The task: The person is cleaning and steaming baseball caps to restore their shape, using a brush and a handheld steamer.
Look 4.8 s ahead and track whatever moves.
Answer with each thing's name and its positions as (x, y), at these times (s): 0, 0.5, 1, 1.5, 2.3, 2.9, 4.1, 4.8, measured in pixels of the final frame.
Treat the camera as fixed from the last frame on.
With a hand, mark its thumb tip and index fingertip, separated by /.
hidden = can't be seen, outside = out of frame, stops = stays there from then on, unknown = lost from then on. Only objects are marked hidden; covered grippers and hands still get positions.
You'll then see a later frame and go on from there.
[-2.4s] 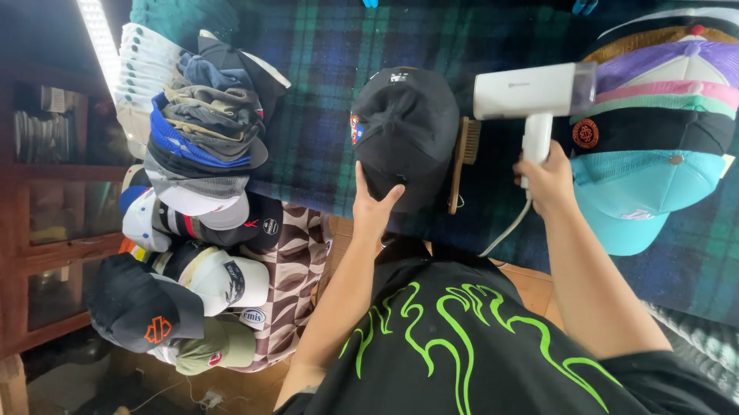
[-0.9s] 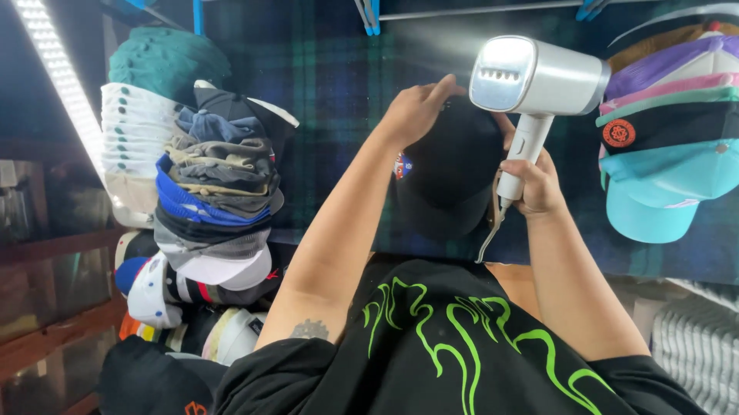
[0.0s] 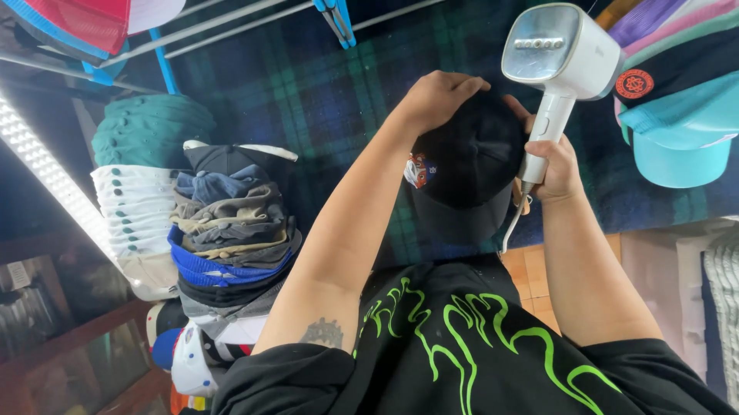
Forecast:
white handheld steamer: (562, 60) (570, 85) (558, 103) (614, 123) (611, 103) (610, 90) (530, 69) (517, 76)
left hand: (477, 80)/(487, 89) (413, 129)/(417, 105) (475, 168)/(415, 127) (462, 221)/(417, 198) (464, 221)/(449, 215) (436, 225)/(408, 220) (439, 167)/(406, 155) (444, 163)/(405, 146)
right hand: (530, 147)/(527, 137) (515, 165)/(517, 152) (505, 176)/(517, 147) (565, 186)/(574, 157) (620, 161)/(627, 132) (620, 149)/(628, 119) (576, 115)/(568, 61) (577, 123)/(565, 81)

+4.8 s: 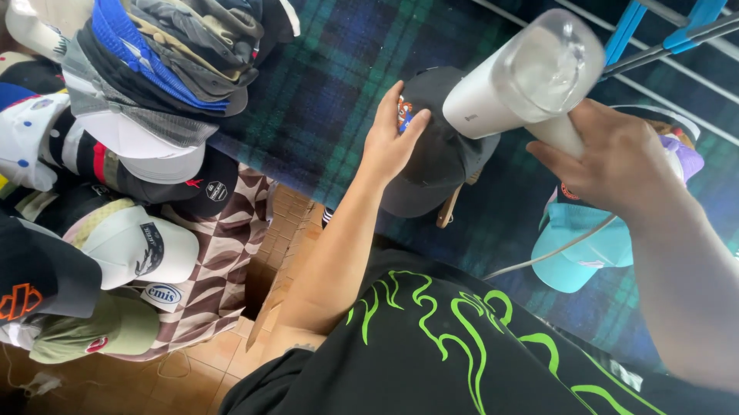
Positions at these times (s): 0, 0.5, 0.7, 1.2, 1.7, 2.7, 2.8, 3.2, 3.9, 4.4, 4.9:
white handheld steamer: (525, 81) (490, 42) (464, 44) (412, 21) (338, 38) (484, 19) (503, 25) (562, 137) (526, 193) (512, 213) (445, 237)
left hand: (424, 111)/(401, 83) (377, 114)/(384, 99) (377, 114)/(384, 101) (376, 126)/(381, 108) (367, 154)/(374, 132) (354, 150)/(361, 139) (359, 154)/(367, 141) (372, 151)/(376, 141) (382, 163)/(373, 149) (381, 167)/(373, 153) (379, 180)/(374, 162)
right hand: (537, 148)/(551, 114) (508, 108)/(528, 59) (491, 102)/(508, 67) (445, 63)/(460, 32) (369, 59)/(392, 38) (516, 27)/(533, 28) (540, 44)/(563, 68) (552, 175)/(553, 175) (507, 219)/(506, 219) (485, 236)/(487, 234) (404, 236)/(396, 239)

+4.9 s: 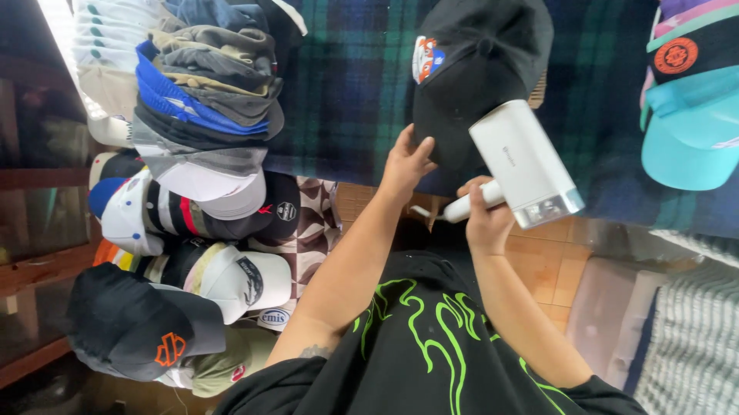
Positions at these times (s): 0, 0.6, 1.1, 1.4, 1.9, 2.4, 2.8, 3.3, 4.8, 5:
black baseball cap with tiger patch: (476, 75) (479, 69) (475, 74) (473, 81) (473, 81) (469, 73) (469, 75) (475, 40) outside outside
white handheld steamer: (522, 167) (438, 173) (428, 175) (458, 190) (510, 188) (528, 186) (581, 172) (641, 125) (682, 65) (630, 78)
left hand: (429, 138)/(417, 123) (383, 122)/(417, 127) (370, 114)/(421, 127) (376, 126)/(417, 133) (378, 124)/(416, 134) (420, 136)/(412, 133) (422, 128)/(417, 117) (422, 109)/(420, 92) (495, 137)/(496, 111) (441, 118)/(443, 92)
right hand: (475, 182)/(467, 189) (431, 203)/(442, 189) (432, 217)/(445, 188) (446, 226)/(456, 215) (479, 212)/(469, 231) (509, 206)/(500, 205) (582, 203)/(557, 193) (633, 169)/(607, 154) (603, 147)/(574, 134) (564, 156)/(564, 144)

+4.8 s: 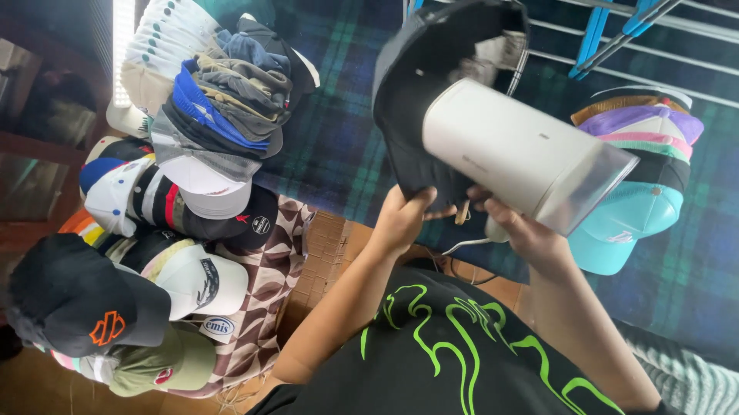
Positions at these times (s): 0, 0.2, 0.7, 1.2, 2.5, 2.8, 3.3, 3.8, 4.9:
black baseball cap with tiger patch: (433, 81) (396, 80) (393, 73) (413, 55) (553, 65) (568, 55) (558, 72) (463, 74) (457, 94)
white handheld steamer: (525, 159) (510, 165) (476, 188) (492, 189) (569, 182) (573, 161) (580, 142) (589, 193) (515, 128)
left hand: (435, 191)/(440, 173) (400, 169)/(405, 151) (378, 169)/(386, 160) (390, 161)/(399, 148) (491, 190)/(496, 175) (496, 178)/(504, 160) (481, 170)/(477, 169) (416, 135)/(411, 120) (403, 163)/(395, 154)
right hand: (482, 199)/(470, 189) (469, 207)/(472, 200) (447, 227)/(460, 210) (463, 232)/(473, 212) (554, 217)/(577, 209) (554, 200)/(567, 198) (552, 182)/(554, 195) (567, 221)/(561, 212) (498, 141)/(501, 148)

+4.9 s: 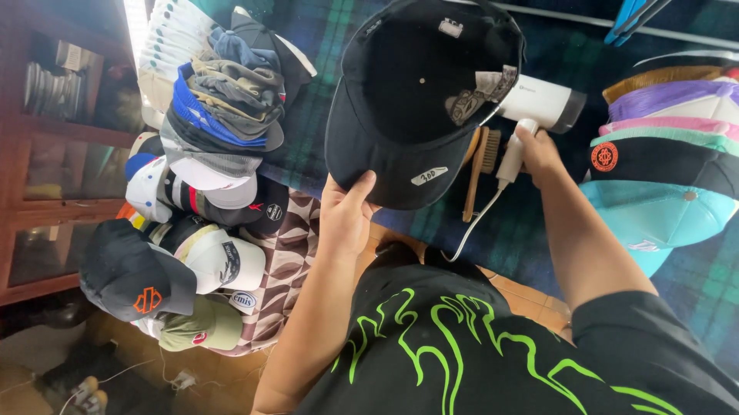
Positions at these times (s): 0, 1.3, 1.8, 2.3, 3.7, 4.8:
black baseball cap with tiger patch: (418, 98) (405, 105) (314, 10) (328, 55) outside (347, 44)
left hand: (369, 172)/(360, 162) (344, 116)/(353, 99) (285, 86)/(296, 67) (266, 7)/outside outside (328, 59)/(352, 42)
right hand: (516, 125)/(524, 130) (462, 75)/(463, 36) outside (393, 37)/(391, 40) outside (401, 59)/(402, 42)

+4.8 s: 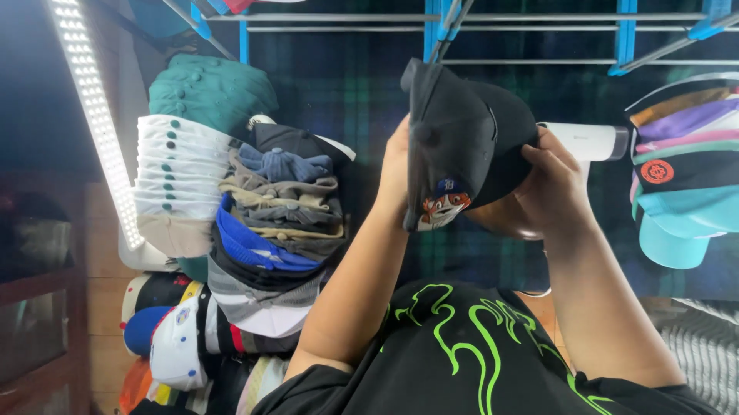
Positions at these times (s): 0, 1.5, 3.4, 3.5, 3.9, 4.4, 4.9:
black baseball cap with tiger patch: (464, 144) (655, 242) outside outside outside outside outside
left hand: (475, 170)/(481, 143) (698, 237)/(611, 207) outside outside outside outside (246, 44)/(231, 39)
right hand: (528, 147)/(520, 130) (690, 248)/(699, 204) outside outside outside outside (376, 45)/(373, 8)

